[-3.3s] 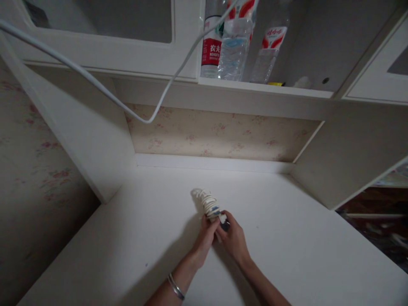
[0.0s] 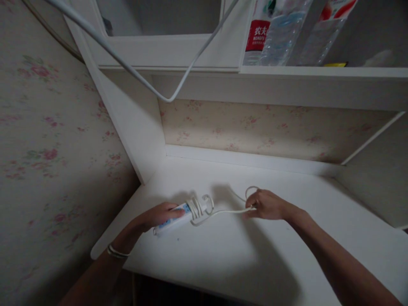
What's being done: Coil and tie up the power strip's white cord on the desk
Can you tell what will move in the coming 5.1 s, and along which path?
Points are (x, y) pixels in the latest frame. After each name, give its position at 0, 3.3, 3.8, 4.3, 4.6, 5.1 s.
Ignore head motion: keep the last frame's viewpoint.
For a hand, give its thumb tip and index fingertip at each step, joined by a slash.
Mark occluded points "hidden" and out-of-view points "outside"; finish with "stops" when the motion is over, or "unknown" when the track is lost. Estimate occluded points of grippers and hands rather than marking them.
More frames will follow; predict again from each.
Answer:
white power strip with cord: (180, 214) hidden (143, 198) (147, 199) (146, 192) (146, 190)
left hand: (183, 214)/(181, 222) (195, 207)/(193, 203) (264, 222)/(261, 219) (269, 234)/(273, 238) (170, 195)/(166, 189) (146, 198)/(145, 185)

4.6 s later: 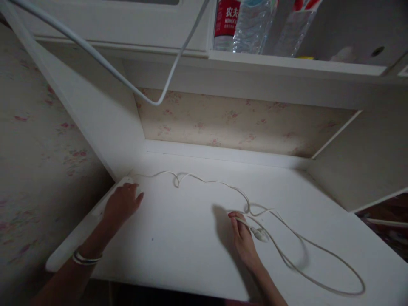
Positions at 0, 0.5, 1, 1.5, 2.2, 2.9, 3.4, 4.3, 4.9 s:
white power strip with cord: (113, 192) (119, 190) (127, 199) (136, 202) (135, 213) (137, 210) (205, 165) (206, 166) (212, 177)
left hand: (144, 194)/(141, 187) (119, 199)/(118, 185) (125, 195)/(136, 194) (134, 198)/(142, 196) (140, 207)/(144, 204) (150, 185)/(152, 183) (166, 183)/(166, 183) (170, 184)/(170, 187) (165, 181)/(163, 185)

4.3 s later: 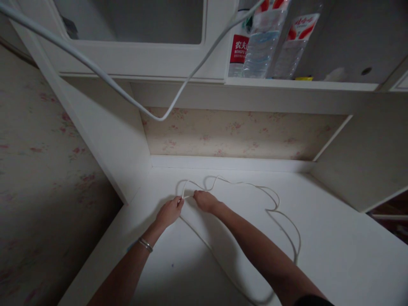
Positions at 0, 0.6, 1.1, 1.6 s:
white power strip with cord: (217, 178) (224, 189) (225, 197) (143, 232)
left hand: (183, 201)/(182, 203) (177, 198)/(174, 202) (170, 195)/(169, 198) (208, 195)/(211, 189)
right hand: (194, 197)/(195, 197) (297, 189)/(288, 184) unknown

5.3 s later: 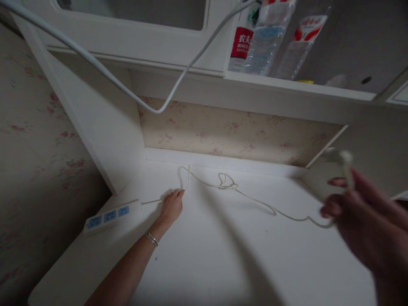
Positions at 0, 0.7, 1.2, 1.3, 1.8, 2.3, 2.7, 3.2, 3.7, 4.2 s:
white power strip with cord: (112, 216) (122, 207) (122, 207) (123, 205) (124, 206) (123, 206) (123, 207) (125, 207) (119, 211) (119, 211)
left hand: (179, 198)/(185, 191) (181, 193)/(180, 193) (179, 194)/(178, 197) (177, 194)/(177, 197) (169, 200)/(167, 203) (171, 202)/(168, 200) (175, 211)/(173, 204) (177, 210)/(178, 211) (176, 204)/(177, 208) (211, 206)/(213, 201)
right hand: (319, 199)/(314, 178) (179, 208)/(171, 196) (226, 192)/(222, 186) (226, 193)/(222, 184) (258, 188)/(256, 188) (224, 196)/(222, 196) (180, 211)/(176, 198) (190, 206)/(188, 206) (293, 211)/(288, 209) (257, 202)/(254, 208)

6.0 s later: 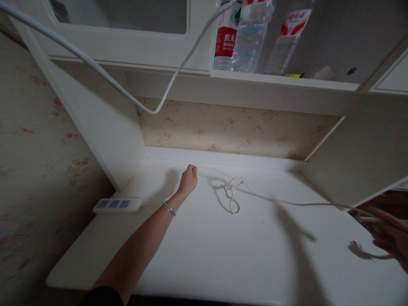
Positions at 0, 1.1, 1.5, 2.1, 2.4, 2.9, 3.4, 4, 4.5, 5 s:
white power strip with cord: (117, 205) (138, 204) (138, 204) (138, 205) (138, 206) (127, 205) (130, 206) (130, 206) (123, 208) (130, 207)
left hand: (195, 168)/(197, 171) (190, 199)/(189, 206) (180, 197)/(182, 207) (179, 206)/(178, 202) (181, 204)/(184, 210) (178, 200)/(173, 210) (198, 200)/(202, 194) (217, 200)/(212, 212) (203, 182)/(199, 188) (208, 183)/(208, 190)

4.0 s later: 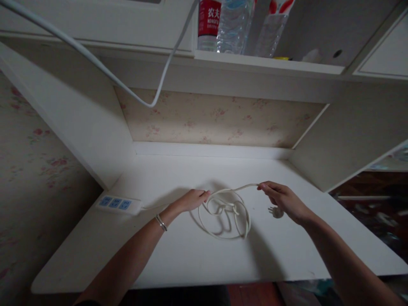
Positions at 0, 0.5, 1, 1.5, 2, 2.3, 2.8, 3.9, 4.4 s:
white power strip with cord: (118, 204) (112, 207) (120, 205) (118, 206) (124, 208) (128, 209) (128, 209) (119, 218) (131, 214)
left hand: (210, 191)/(205, 203) (196, 175)/(192, 181) (200, 175)/(201, 182) (174, 195)/(174, 198) (171, 196)/(175, 200) (175, 199)/(177, 194) (178, 199)/(182, 201) (170, 185)/(170, 189) (177, 190)/(182, 186)
right hand: (264, 185)/(260, 190) (331, 212)/(331, 218) unknown

